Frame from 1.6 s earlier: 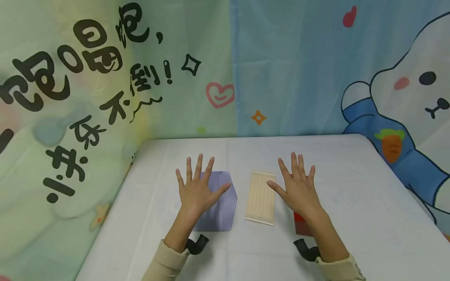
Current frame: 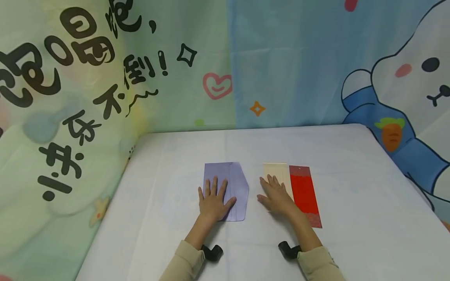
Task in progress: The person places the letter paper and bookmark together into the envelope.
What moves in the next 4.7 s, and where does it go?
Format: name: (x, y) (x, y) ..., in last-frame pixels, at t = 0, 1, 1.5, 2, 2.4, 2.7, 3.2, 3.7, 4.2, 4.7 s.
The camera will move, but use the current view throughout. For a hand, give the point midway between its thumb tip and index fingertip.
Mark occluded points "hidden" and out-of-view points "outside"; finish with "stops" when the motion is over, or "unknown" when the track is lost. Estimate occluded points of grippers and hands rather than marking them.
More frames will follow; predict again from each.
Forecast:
right hand: (266, 185) (245, 186) (241, 187) (243, 185) (243, 184) (243, 185) (244, 184) (245, 184) (244, 184) (250, 187)

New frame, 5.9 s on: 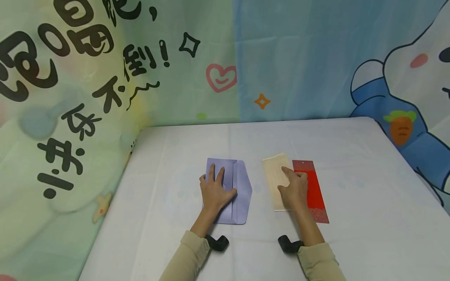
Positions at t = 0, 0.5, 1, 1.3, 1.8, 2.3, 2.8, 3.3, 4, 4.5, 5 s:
cream letter paper: (281, 182) (264, 185) (250, 190) (247, 190) (245, 192) (242, 193) (241, 193) (239, 192) (238, 192) stops
right hand: (288, 175) (274, 174) (262, 180) (259, 182) (256, 184) (249, 186) (248, 188) (249, 188) (249, 187) (244, 186) (245, 187)

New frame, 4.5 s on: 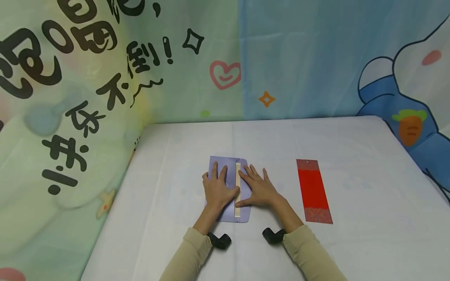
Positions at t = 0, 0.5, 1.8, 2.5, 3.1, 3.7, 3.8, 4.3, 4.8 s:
red bookmark: (313, 190) (313, 190) (313, 190) (313, 190) (313, 190) (311, 190) (311, 190) (313, 189) (280, 185)

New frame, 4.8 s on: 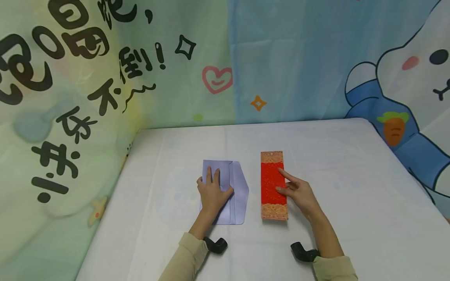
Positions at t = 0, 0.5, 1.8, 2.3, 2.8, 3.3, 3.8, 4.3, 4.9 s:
red bookmark: (274, 186) (248, 190) (243, 190) (241, 190) (240, 192) (238, 190) (236, 190) stops
right hand: (285, 177) (260, 184) (255, 183) (250, 186) (250, 187) (246, 187) (247, 187) (245, 185) (243, 185)

